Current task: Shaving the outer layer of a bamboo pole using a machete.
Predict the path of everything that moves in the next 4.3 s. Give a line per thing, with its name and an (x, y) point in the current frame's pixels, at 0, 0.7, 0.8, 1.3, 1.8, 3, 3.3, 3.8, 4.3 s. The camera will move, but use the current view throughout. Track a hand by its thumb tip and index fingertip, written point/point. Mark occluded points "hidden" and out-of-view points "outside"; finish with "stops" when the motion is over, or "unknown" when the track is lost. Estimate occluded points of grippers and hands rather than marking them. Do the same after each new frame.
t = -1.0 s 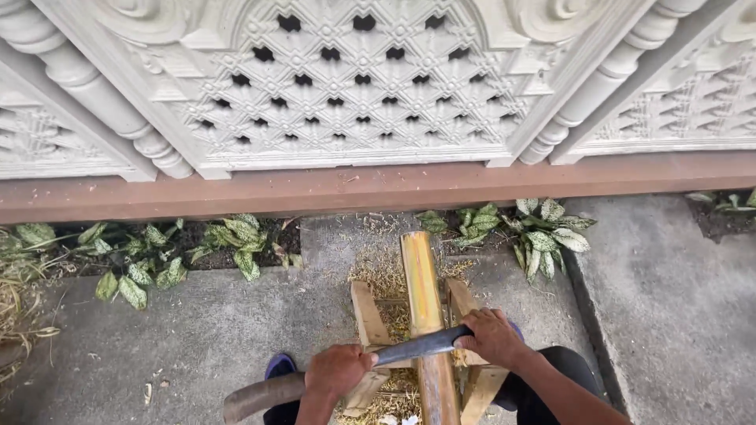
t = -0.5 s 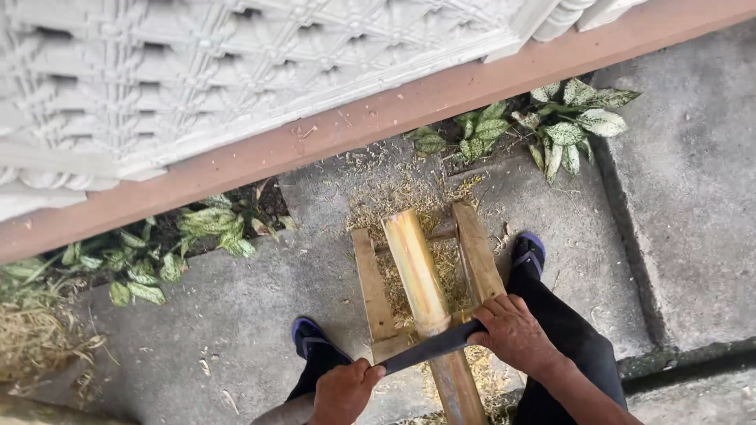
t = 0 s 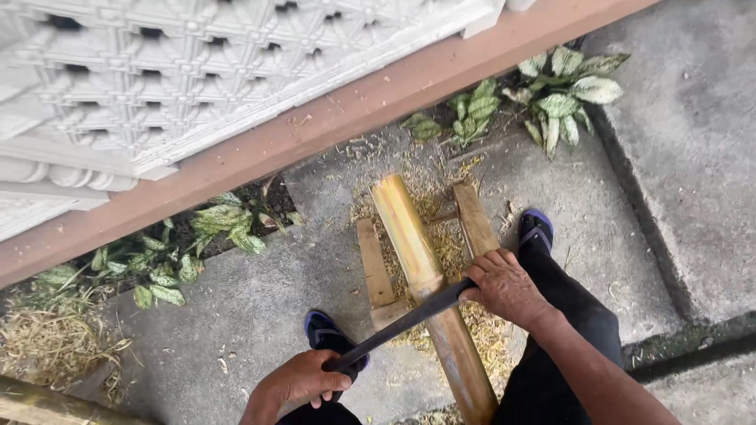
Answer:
machete with wooden handle: (366, 347) (400, 324) (404, 337) (410, 329) (414, 329) (417, 319) (414, 328) (410, 324) (409, 299)
left hand: (352, 382)/(342, 377) (374, 375)/(352, 353) (377, 372)/(355, 351) (366, 357)/(354, 349) (355, 344)/(352, 335) (361, 347)/(356, 340) (363, 345)/(358, 342) (358, 318)/(353, 313) (359, 326)/(356, 317)
right hand: (462, 301)/(465, 276) (500, 298)/(514, 268) (498, 295)/(520, 267) (522, 245)/(516, 260) (531, 243)/(524, 251) (489, 304)/(499, 306) (505, 287)/(501, 269) (519, 284)/(511, 277) (512, 267)/(503, 260)

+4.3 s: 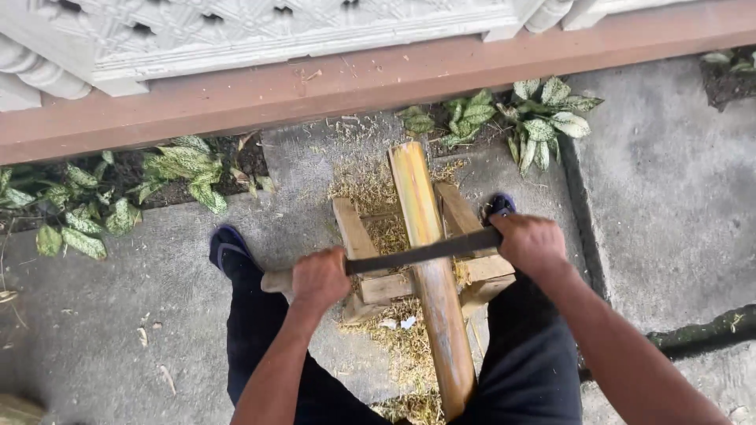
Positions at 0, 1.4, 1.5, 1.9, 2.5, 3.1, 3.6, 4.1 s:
machete with wooden handle: (399, 259) (386, 255) (391, 265) (387, 265) (381, 255) (381, 255) (392, 260) (389, 281)
left hand: (342, 282)/(339, 274) (364, 271)/(343, 291) (364, 274)/(344, 291) (363, 276)/(340, 294) (366, 271)/(341, 288) (370, 272)/(344, 284) (364, 273)/(342, 289) (362, 288)/(340, 303)
right hand: (502, 238)/(493, 232) (461, 247)/(471, 229) (464, 250)/(474, 230) (460, 254)/(472, 237) (465, 251)/(471, 231) (471, 253)/(477, 238) (460, 260)/(473, 244) (464, 271)/(473, 250)

